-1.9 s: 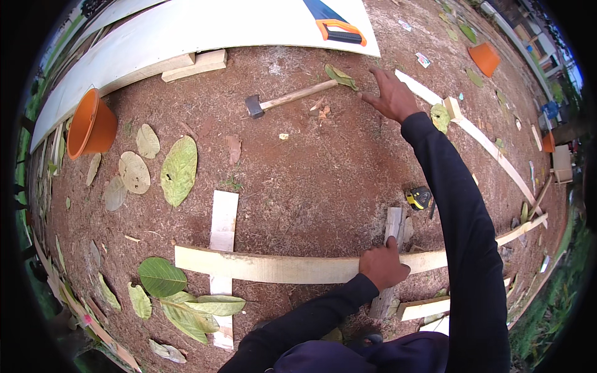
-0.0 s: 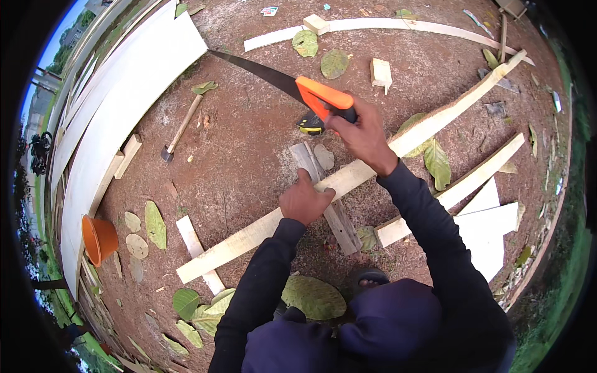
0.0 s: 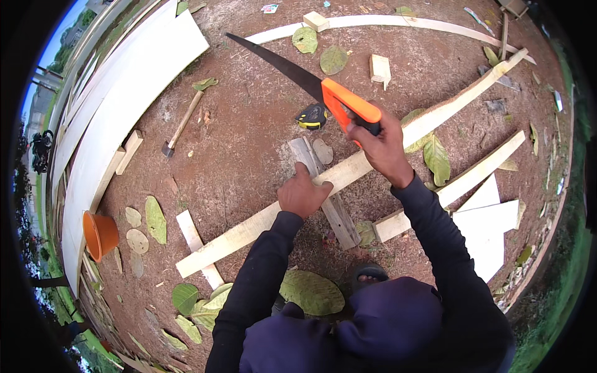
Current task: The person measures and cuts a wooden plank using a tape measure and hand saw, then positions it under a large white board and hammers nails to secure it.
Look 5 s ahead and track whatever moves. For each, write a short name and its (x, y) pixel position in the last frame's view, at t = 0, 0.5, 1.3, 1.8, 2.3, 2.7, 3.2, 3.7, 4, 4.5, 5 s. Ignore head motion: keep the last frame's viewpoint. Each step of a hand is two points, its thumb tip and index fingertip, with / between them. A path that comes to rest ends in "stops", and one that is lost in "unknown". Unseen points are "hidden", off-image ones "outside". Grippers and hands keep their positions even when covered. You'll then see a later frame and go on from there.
hand saw with orange handle: (312, 86) (467, 193) (391, 209) (366, 197) (281, 257) (284, 257) (284, 257) (284, 257) (283, 253) (285, 258) (377, 279)
long wooden plank: (357, 166) (355, 159) (360, 116) (345, 156) (339, 159) (334, 167) (319, 156) (324, 177) (319, 183) (312, 171) (315, 157)
shorter wooden plank: (462, 185) (462, 185) (462, 185) (462, 185) (462, 185) (462, 185) (407, 183) (374, 173) stops
left hand: (328, 187)/(303, 175) (310, 185)/(283, 173) (235, 184)/(221, 177) (249, 208)/(230, 202) (253, 206)/(232, 199) (255, 208)/(233, 198) (243, 196)/(217, 184) (266, 210)/(243, 199) (273, 213)/(248, 200) (260, 201)/(231, 195) (262, 185)/(236, 179)
right hand: (341, 129)/(341, 119) (468, 243)/(471, 233) (366, 282)/(385, 253) (349, 270)/(364, 237) (322, 305)/(305, 293) (444, 206)/(437, 178) (402, 198)/(397, 171) (339, 286)/(330, 274) (314, 309)/(302, 301) (317, 308)/(305, 291) (423, 305)/(421, 278)

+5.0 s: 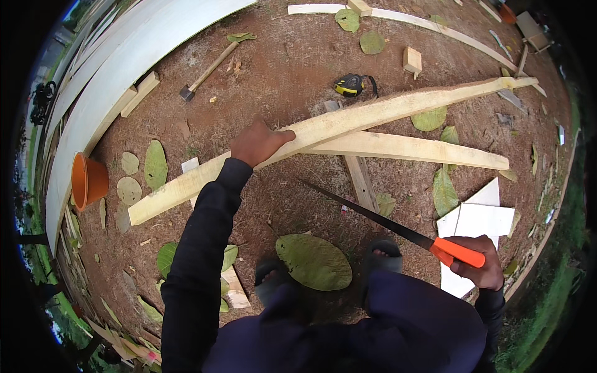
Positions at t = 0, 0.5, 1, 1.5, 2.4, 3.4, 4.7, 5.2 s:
hand saw with orange handle: (410, 235) (353, 169) (320, 193) (313, 190) (322, 209) (296, 139) (327, 222) (325, 218)
long wooden plank: (343, 121) (341, 125) (325, 129) (325, 128) (327, 128) (330, 126) (325, 130) (322, 127)
left hand: (286, 138)/(254, 131) (287, 140)/(262, 143) (285, 142)/(262, 146) (281, 143)/(259, 145) (285, 140)/(260, 145) (280, 139)/(261, 146) (266, 130)/(258, 142) (265, 131)/(255, 143)
right hand: (447, 268)/(442, 244) (391, 232)/(385, 205) (339, 248)/(343, 220) (331, 245)/(334, 217) (330, 236)/(332, 214) (309, 196)/(312, 175) (332, 250)/(333, 224) (334, 253)/(337, 228)

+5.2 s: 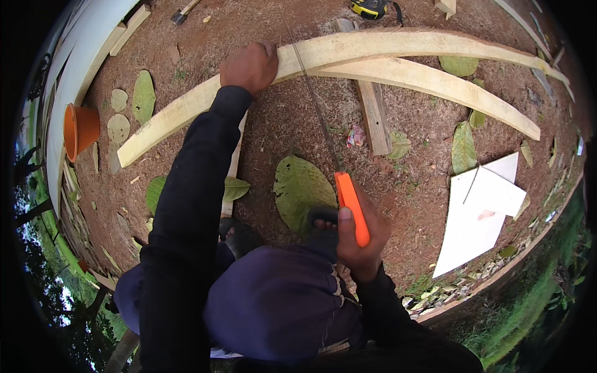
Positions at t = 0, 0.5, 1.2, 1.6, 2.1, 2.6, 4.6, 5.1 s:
hand saw with orange handle: (331, 149) (311, 58) (334, 156) (338, 168) (325, 134) (310, 69) (336, 171) (335, 186)
right hand: (336, 194)/(343, 163) (324, 127)/(328, 102) (345, 209)/(350, 178) (343, 209)/(348, 180) (328, 179)/(337, 148) (317, 119)/(323, 95) (347, 230)/(352, 201) (344, 224)/(349, 193)

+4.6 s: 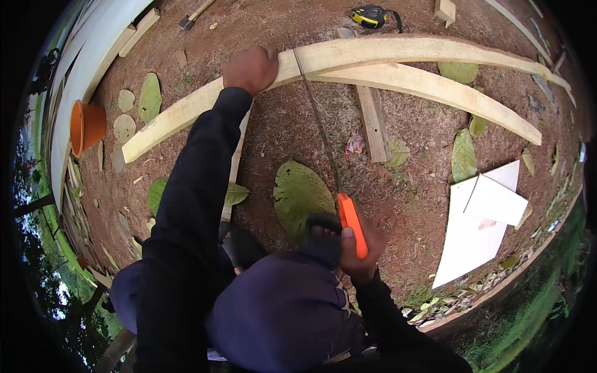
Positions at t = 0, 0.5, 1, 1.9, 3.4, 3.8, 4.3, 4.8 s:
hand saw with orange handle: (334, 172) (333, 186) (327, 156) (323, 136) (307, 42) (301, 43) (309, 73) (317, 114)
long wooden plank: (341, 53) (340, 53) (339, 48) (338, 48) (353, 46) (348, 43) (345, 42) (339, 43)
left hand: (270, 47)/(261, 59) (269, 49)/(258, 61) (271, 44)/(259, 58) (270, 45)/(258, 57) (284, 41)/(269, 52) (272, 37)/(257, 49) (276, 39)/(261, 48) (268, 36)/(255, 49)
right hand: (344, 230)/(349, 201) (341, 224)/(347, 194) (337, 203)/(343, 174) (334, 189)/(340, 161) (311, 91)/(316, 72) (303, 79)/(307, 60) (314, 115)/(318, 92) (326, 166)/(335, 138)

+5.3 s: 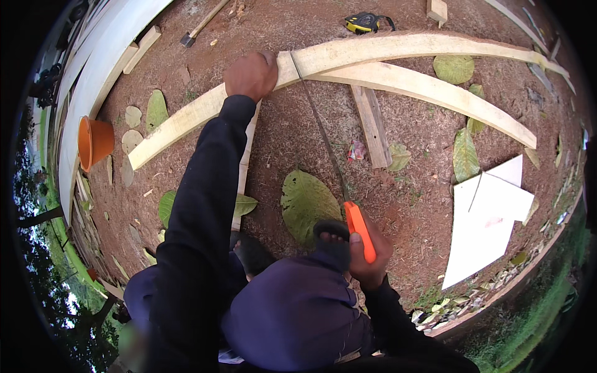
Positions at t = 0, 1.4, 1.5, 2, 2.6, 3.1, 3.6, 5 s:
hand saw with orange handle: (338, 177) (310, 71) (307, 74) (327, 62) (330, 100) (349, 156) (351, 175) (339, 109)
long wooden plank: (339, 53) (349, 52) (348, 61) (358, 46) (347, 45) (347, 46) (348, 47) (352, 43)
left hand: (269, 53)/(261, 66) (269, 52)/(255, 68) (265, 58)/(249, 74) (277, 47)/(266, 58) (264, 50)/(253, 58) (262, 50)/(249, 57) (263, 50)/(251, 57) (270, 51)/(257, 59)
right hand: (349, 219)/(353, 191) (313, 106)/(319, 88) (319, 111)/(325, 92) (337, 97)/(341, 80) (338, 142)/(342, 124) (362, 209)/(365, 183) (363, 225)/(367, 199) (349, 147)/(351, 126)

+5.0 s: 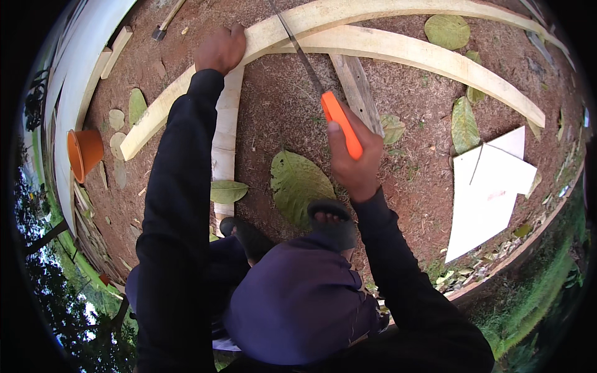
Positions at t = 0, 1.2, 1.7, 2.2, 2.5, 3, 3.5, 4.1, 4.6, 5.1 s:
hand saw with orange handle: (317, 84) (336, 139) (307, 76) (288, 21) (329, 135) (299, 62) (288, 19) (329, 125) (335, 144) (310, 103)
right hand: (332, 125)/(333, 101) (352, 196)/(355, 168) (324, 118)/(324, 95) (297, 56)/(301, 41) (344, 186)/(349, 159) (313, 102)/(315, 81) (297, 62)/(300, 47) (347, 177)/(350, 149) (348, 181)/(352, 154) (325, 153)/(327, 126)

